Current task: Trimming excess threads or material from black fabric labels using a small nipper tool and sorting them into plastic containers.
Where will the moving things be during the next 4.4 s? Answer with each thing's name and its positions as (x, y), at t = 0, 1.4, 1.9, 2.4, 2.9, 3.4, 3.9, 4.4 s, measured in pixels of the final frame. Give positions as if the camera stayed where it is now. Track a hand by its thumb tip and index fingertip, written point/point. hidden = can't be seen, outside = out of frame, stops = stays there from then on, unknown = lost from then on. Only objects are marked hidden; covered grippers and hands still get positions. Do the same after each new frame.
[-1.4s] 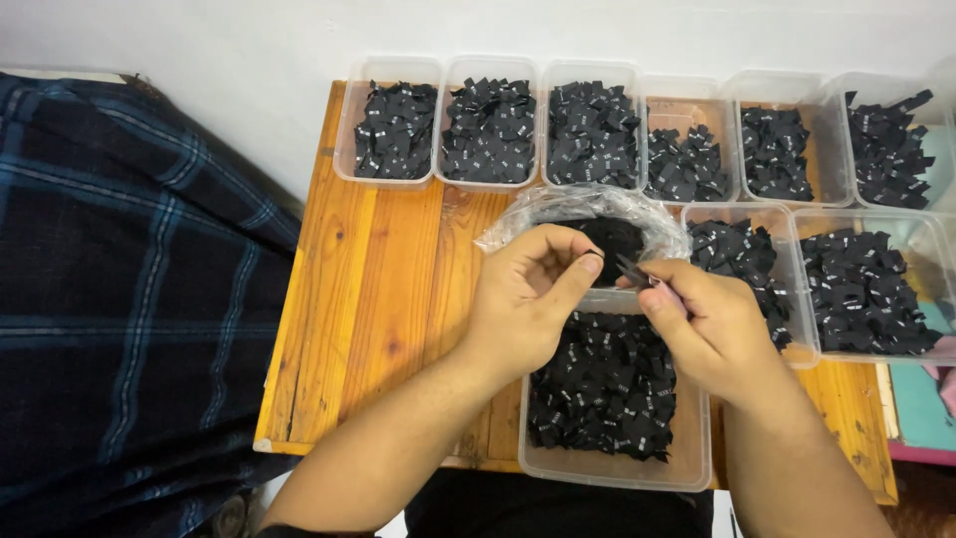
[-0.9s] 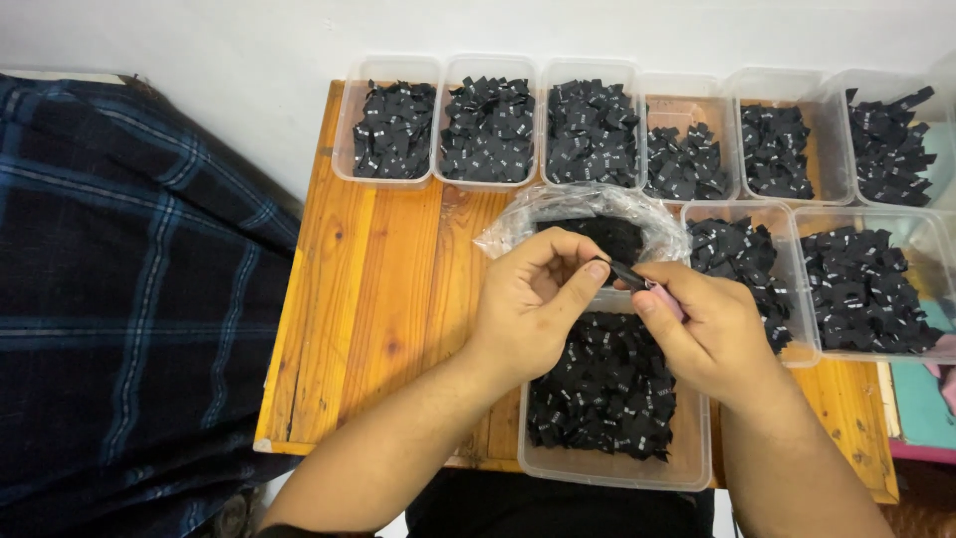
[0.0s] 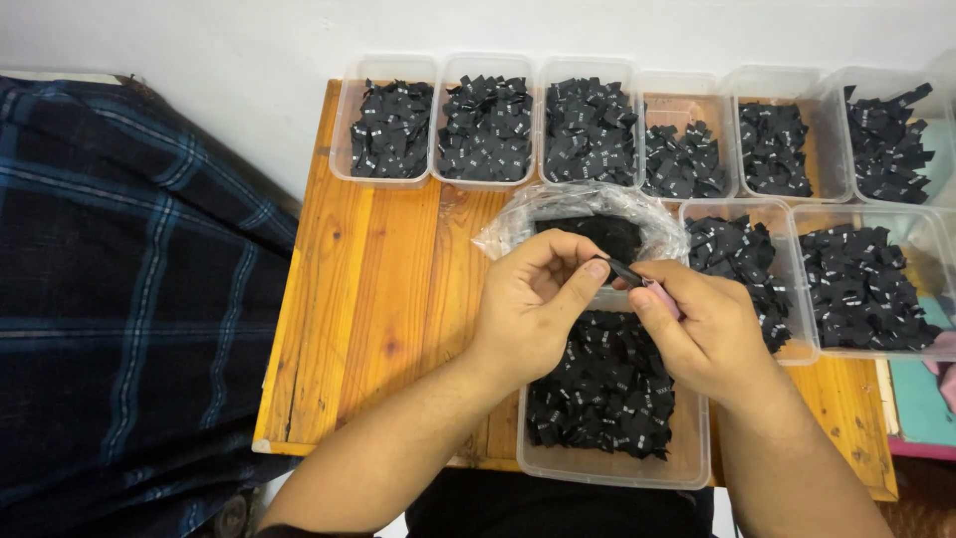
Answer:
pink-handled thread nipper: (645, 284) (671, 267) (691, 279) (682, 284) (674, 269) (647, 284) stops
small black fabric label: (602, 259) (607, 264) (628, 277) (634, 281) (611, 265) stops
left hand: (605, 260)/(607, 258) (598, 268)/(594, 260) (618, 281)/(618, 266) (628, 282)/(629, 267) (607, 267)/(609, 256) (601, 265)/(605, 258) (605, 272)/(609, 265) (606, 272)/(611, 267)
right hand: (641, 283)/(625, 283) (650, 280)/(639, 256) (637, 283)/(639, 271) (638, 277)/(639, 283) (653, 286)/(649, 253) (643, 286)/(632, 291) (635, 292)/(627, 296) (638, 287)/(624, 296)

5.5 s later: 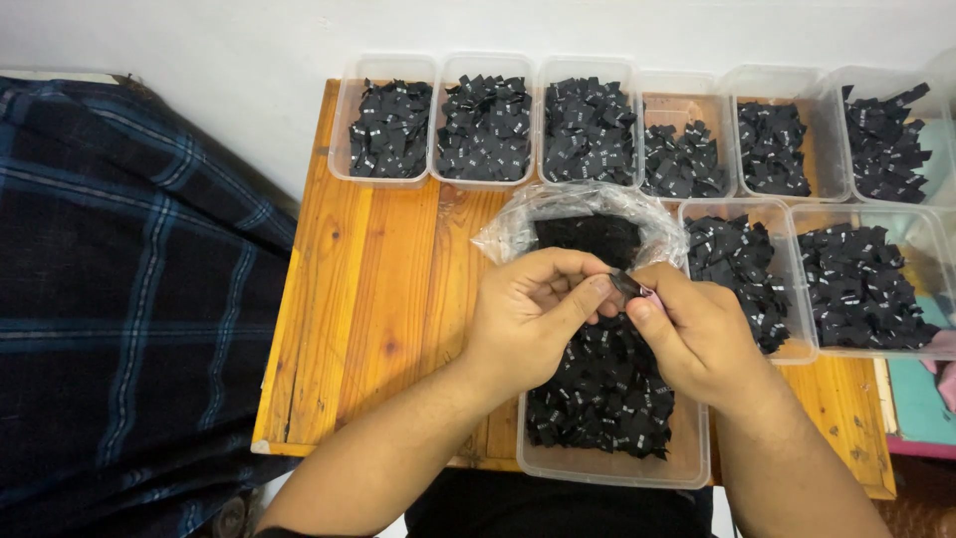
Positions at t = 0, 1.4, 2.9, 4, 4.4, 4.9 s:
pink-handled thread nipper: (642, 291) (643, 295) (643, 296) (665, 279) (675, 275) (690, 263)
small black fabric label: (612, 275) (612, 279) (611, 281) (607, 272) (607, 270) (608, 247)
left hand: (608, 279)/(611, 271) (609, 285)/(612, 276) (607, 288)/(609, 277) (601, 279)/(608, 259) (602, 283)/(612, 252) (593, 255)/(603, 238)
right hand: (638, 295)/(626, 304) (636, 299)/(625, 309) (634, 298)/(627, 312) (636, 292)/(642, 264) (644, 281)/(648, 246) (662, 267)/(671, 231)

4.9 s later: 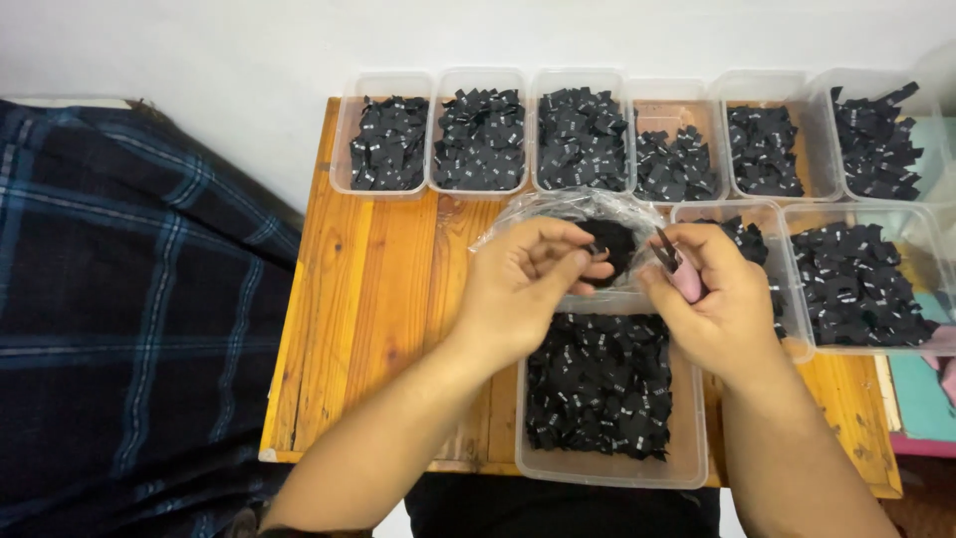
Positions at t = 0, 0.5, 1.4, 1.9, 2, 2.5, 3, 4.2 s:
pink-handled thread nipper: (677, 263) (678, 261) (683, 258) (680, 260) (679, 261) (682, 261) (684, 260) (762, 258)
small black fabric label: (595, 250) (567, 164) hidden hidden hidden hidden hidden hidden
left hand: (580, 257)/(590, 240) (577, 168)/(580, 160) (550, 229)/(564, 201) (572, 223)/(585, 213) (582, 220)/(588, 209) (582, 185)/(586, 178) (583, 173)/(599, 154) (545, 308)/(565, 328)
right hand: (650, 268)/(656, 232) (655, 267)/(662, 237) (658, 261)/(656, 243) (653, 260)/(651, 242) (653, 263)/(649, 246) (657, 261)/(653, 246) (659, 263)/(657, 246) (739, 252)/(716, 233)

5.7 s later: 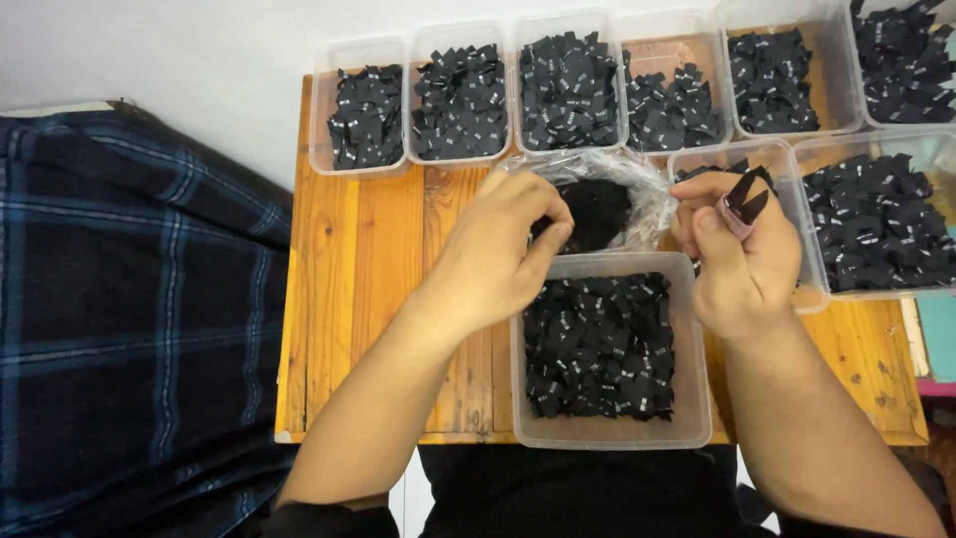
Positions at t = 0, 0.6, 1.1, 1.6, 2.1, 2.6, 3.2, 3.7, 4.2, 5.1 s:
pink-handled thread nipper: (738, 211) (728, 209) (723, 216) (718, 221) (716, 220) (722, 218) (681, 276) (669, 290) (667, 286) (671, 270)
small black fabric label: hidden hidden hidden hidden hidden hidden (623, 279) (610, 299) (599, 297) (613, 270)
left hand: (564, 223)/(562, 234) (541, 216)/(573, 200) (574, 292)/(568, 308) (582, 287)/(572, 308) (597, 302)/(591, 309) (601, 326)/(624, 295) (594, 322)/(611, 284) (599, 308)/(609, 297) (610, 314)/(605, 304) (602, 274)/(607, 258)
right hand: (707, 208)/(681, 195) (698, 205)/(677, 194) (686, 204)/(682, 192) (682, 207)/(676, 197) (678, 209)/(674, 198) (678, 207)/(675, 197) (634, 279)/(635, 279) (616, 304)/(619, 293) (622, 292)/(627, 294) (621, 264)/(623, 264)

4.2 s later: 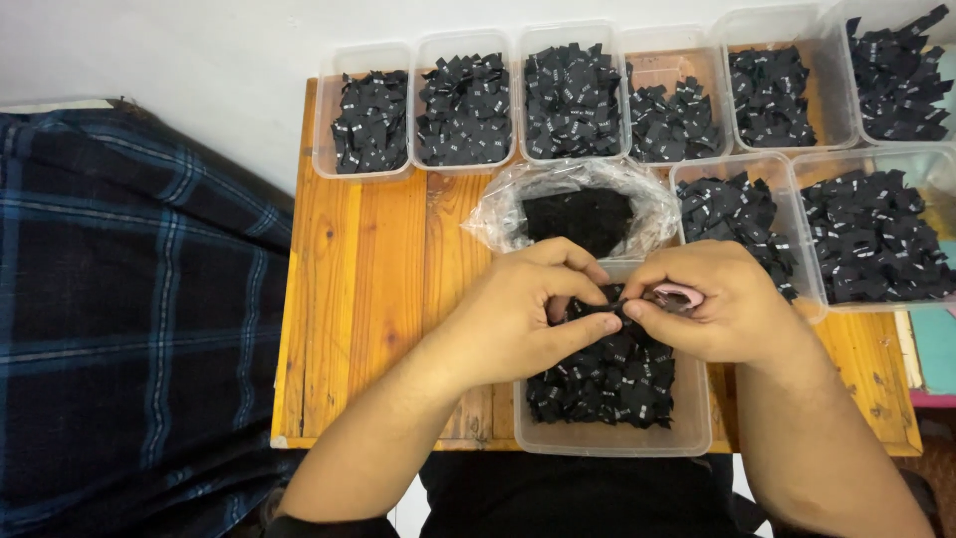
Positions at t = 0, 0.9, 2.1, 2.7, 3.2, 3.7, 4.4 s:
pink-handled thread nipper: (671, 297) (675, 282) (641, 273) (642, 276) (641, 278) (642, 279) (640, 269)
small black fabric label: (603, 308) (617, 281) (594, 259) (593, 262) (596, 265) (596, 266) (588, 257)
left hand: (615, 324)/(609, 315) (607, 285)/(612, 269) (589, 267)/(591, 263) (589, 269)/(590, 269) (594, 272)/(594, 275) (593, 272)/(593, 276) (584, 264)/(584, 264)
right hand: (626, 303)/(630, 305) (625, 276)/(627, 275) (639, 287)/(617, 271) (639, 290)/(623, 267) (637, 293)/(623, 269) (636, 294)/(626, 269) (638, 284)/(622, 265)

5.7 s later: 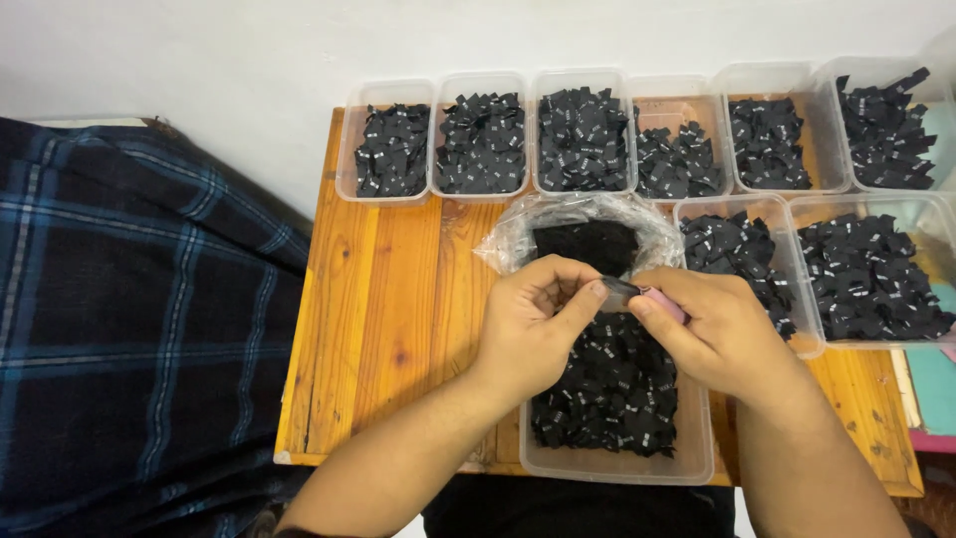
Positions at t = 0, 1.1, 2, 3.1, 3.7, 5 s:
left hand: (604, 287)/(605, 289) (607, 289)/(608, 292) (590, 276)/(595, 274) (589, 275)/(593, 272) (594, 275)/(598, 272) (598, 277)/(602, 274)
right hand: (638, 301)/(631, 307) (636, 299)/(644, 315) (645, 297)/(634, 281) (638, 291)/(623, 297) stops

